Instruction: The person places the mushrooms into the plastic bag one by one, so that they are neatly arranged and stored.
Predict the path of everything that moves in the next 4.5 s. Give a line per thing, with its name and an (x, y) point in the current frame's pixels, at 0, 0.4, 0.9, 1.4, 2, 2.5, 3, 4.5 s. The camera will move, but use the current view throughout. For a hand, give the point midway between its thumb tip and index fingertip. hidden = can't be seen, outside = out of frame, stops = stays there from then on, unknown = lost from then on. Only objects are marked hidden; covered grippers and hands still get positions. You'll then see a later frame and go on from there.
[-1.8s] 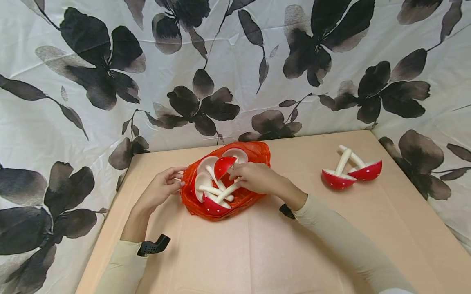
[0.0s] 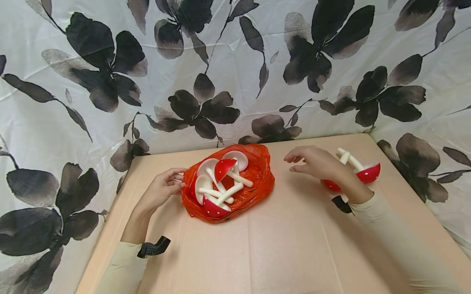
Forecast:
red-capped toy mushroom: (333, 182) (333, 182) (333, 182) (333, 182) (333, 182) (337, 177) (331, 176) (318, 168)
right hand: (288, 165) (300, 164) (314, 162) (327, 162) (338, 168) (339, 169) (338, 171) (327, 166)

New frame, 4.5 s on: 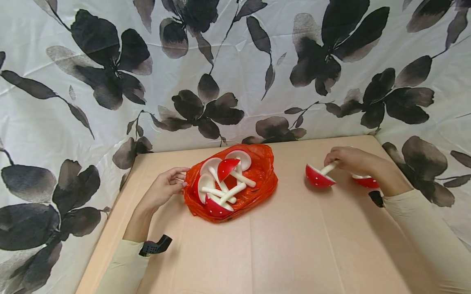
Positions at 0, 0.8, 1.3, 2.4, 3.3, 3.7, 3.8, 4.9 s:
red-capped toy mushroom: (322, 174) (314, 173) (302, 169) (265, 163) (244, 158) (230, 161) (228, 161) (210, 179)
right hand: (332, 170) (321, 167) (308, 163) (276, 158) (259, 159) (245, 164) (243, 165) (223, 184)

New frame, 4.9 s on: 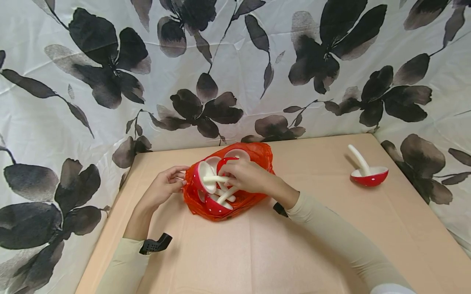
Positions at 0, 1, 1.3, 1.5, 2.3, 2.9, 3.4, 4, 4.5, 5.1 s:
red-capped toy mushroom: (367, 171) (367, 171) (367, 171) (367, 171) (367, 171) (367, 171) (367, 171) (367, 171) (367, 171) (345, 194)
right hand: (221, 184) (236, 180) (248, 175) (254, 172) (282, 164) (311, 162) (327, 166) (349, 163) (357, 161) (351, 157)

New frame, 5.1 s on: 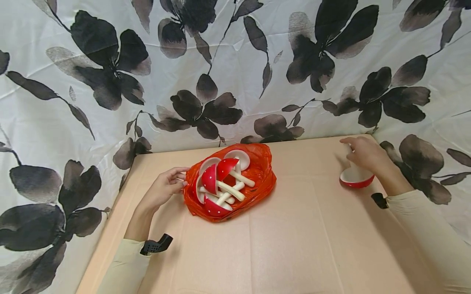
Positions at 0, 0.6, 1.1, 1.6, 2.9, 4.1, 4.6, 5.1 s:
red-capped toy mushroom: (356, 173) (328, 152) (327, 160) (311, 159) (271, 146) (250, 163) (252, 167) (259, 168)
right hand: (346, 147) (337, 150) (346, 172) (333, 170) (278, 147) (243, 151) (240, 159) (242, 153)

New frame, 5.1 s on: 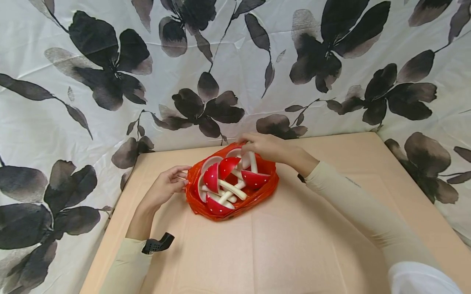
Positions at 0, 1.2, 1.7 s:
red-capped toy mushroom: (255, 175) (254, 171) (253, 164)

